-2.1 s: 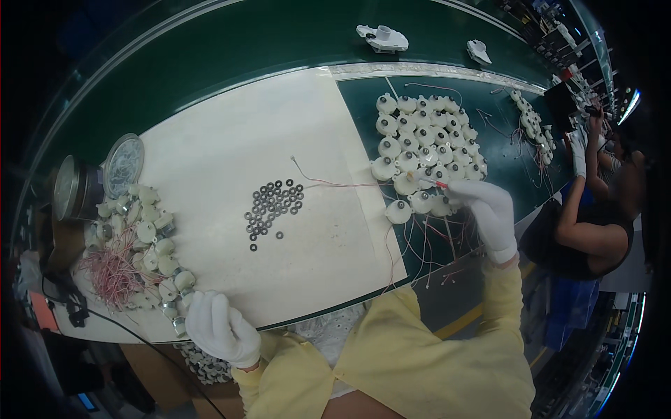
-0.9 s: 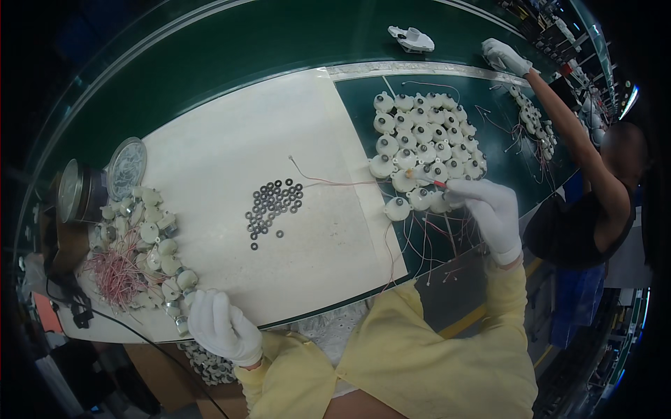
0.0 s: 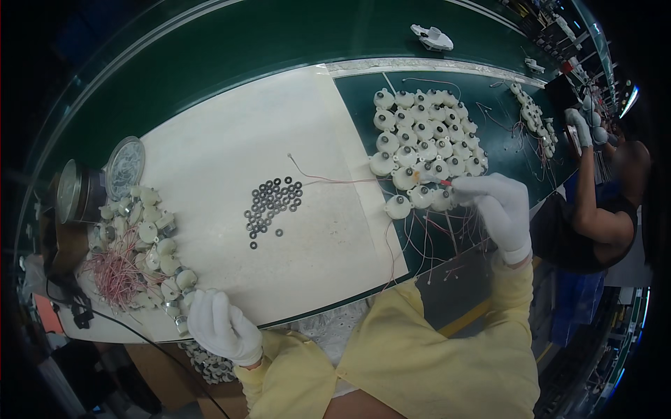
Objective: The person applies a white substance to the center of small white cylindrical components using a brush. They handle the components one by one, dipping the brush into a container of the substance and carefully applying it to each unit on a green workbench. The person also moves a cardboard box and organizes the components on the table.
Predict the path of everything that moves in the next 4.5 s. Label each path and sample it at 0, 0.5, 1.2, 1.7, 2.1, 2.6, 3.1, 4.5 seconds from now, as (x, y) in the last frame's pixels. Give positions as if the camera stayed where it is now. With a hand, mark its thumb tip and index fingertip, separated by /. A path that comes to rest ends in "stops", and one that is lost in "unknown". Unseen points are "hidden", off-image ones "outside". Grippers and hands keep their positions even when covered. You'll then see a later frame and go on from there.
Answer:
small red-handled brush: (443, 182) (446, 180) (442, 179) (438, 203) (428, 203) (440, 198) (447, 191) (451, 195)
right hand: (482, 197)/(459, 184) (485, 196)/(462, 180) (482, 196)/(459, 179) (482, 216)/(458, 203) (468, 211)/(446, 201) (478, 211)/(456, 198) (484, 207)/(463, 190) (488, 212)/(467, 195)

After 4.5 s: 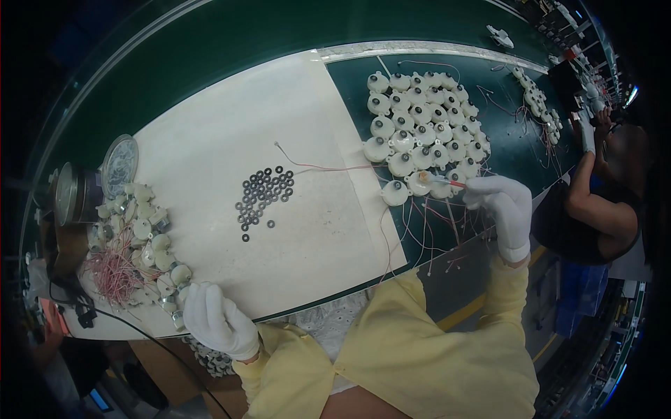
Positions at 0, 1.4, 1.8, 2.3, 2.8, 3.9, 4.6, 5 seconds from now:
small red-handled brush: (453, 182) (452, 160) (455, 163) (453, 161) (458, 140) (450, 135) (456, 142) (460, 118)
right hand: (491, 201)/(470, 182) (490, 182)/(470, 165) (491, 184)/(472, 166) (490, 185)/(471, 166) (493, 167)/(478, 142) (491, 153)/(467, 142) (497, 160)/(473, 146) (500, 147)/(478, 126)

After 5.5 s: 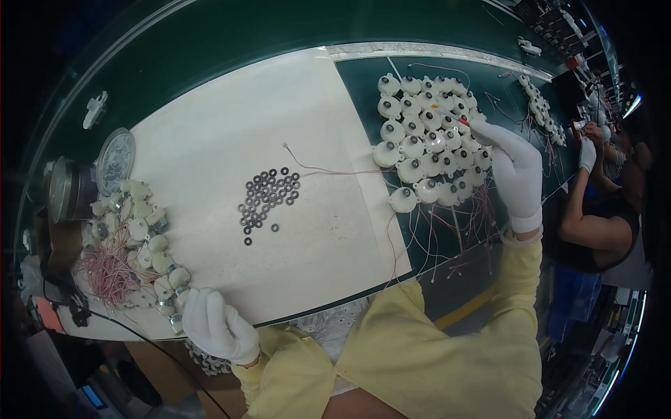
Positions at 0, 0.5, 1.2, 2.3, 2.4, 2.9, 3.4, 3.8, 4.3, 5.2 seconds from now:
small red-handled brush: (460, 120) (456, 129) (460, 130) (471, 132) (474, 134) (472, 135) (473, 133) (477, 142) (478, 149) (491, 155)
right hand: (498, 149)/(477, 123) (495, 154)/(473, 132) (498, 153)/(476, 131) (506, 155)/(486, 133) (510, 157)/(490, 134) (509, 157)/(488, 135) (509, 157)/(489, 134) (515, 168)/(494, 145) (511, 173)/(493, 151) (521, 186)/(508, 160)

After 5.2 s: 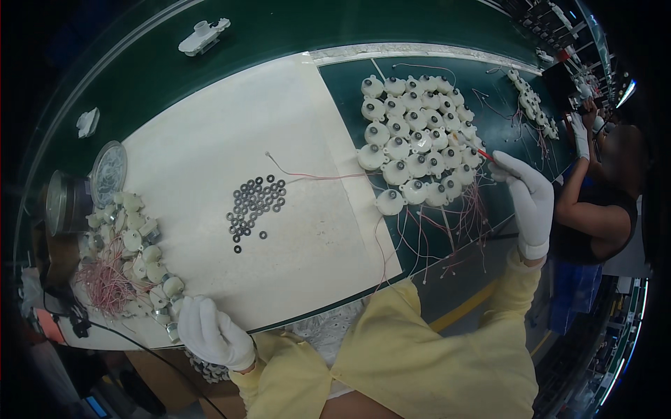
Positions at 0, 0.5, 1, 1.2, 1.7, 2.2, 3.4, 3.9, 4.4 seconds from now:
small red-handled brush: (480, 152) (469, 171) (457, 169) (455, 170) (453, 167) (469, 159) (462, 172) (460, 171) (461, 166)
right hand: (513, 182)/(498, 156) (502, 199)/(489, 174) (489, 200)/(475, 176) (484, 198)/(472, 178) (483, 194)/(471, 176) (500, 191)/(487, 168) (501, 187)/(483, 179) (498, 187)/(480, 179) (498, 181)/(482, 172)

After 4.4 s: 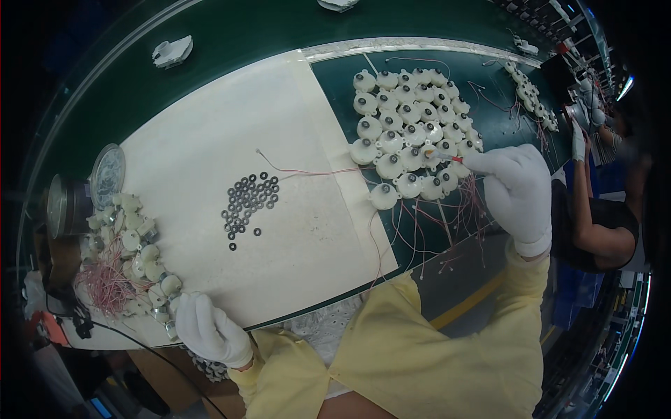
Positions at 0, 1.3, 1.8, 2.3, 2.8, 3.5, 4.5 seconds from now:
small red-handled brush: (455, 158) (471, 185) (464, 188) (464, 193) (469, 193) (470, 186) (475, 197)
right hand: (494, 173)/(477, 164) (512, 199)/(493, 189) (501, 201)/(482, 193) (500, 210)/(484, 200) (503, 212)/(488, 199) (505, 206)/(489, 192) (507, 218)/(493, 205)

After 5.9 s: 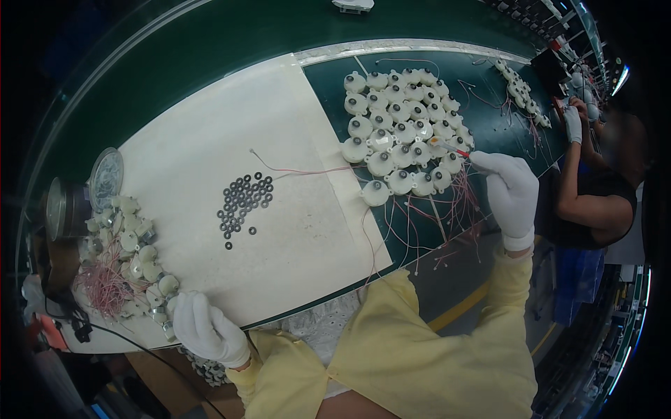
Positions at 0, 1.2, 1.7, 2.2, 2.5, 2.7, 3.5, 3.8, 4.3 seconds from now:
small red-handled brush: (459, 152) (459, 152) (460, 152) (460, 152) (480, 161) (482, 164) (481, 176) (480, 171) (481, 176)
right hand: (495, 172)/(478, 157) (493, 175)/(477, 159) (494, 175)/(479, 159) (495, 178)/(480, 161) (511, 189)/(497, 169) (512, 193)/(499, 174) (509, 203)/(498, 185) (506, 199)/(497, 178) (507, 203)/(498, 184)

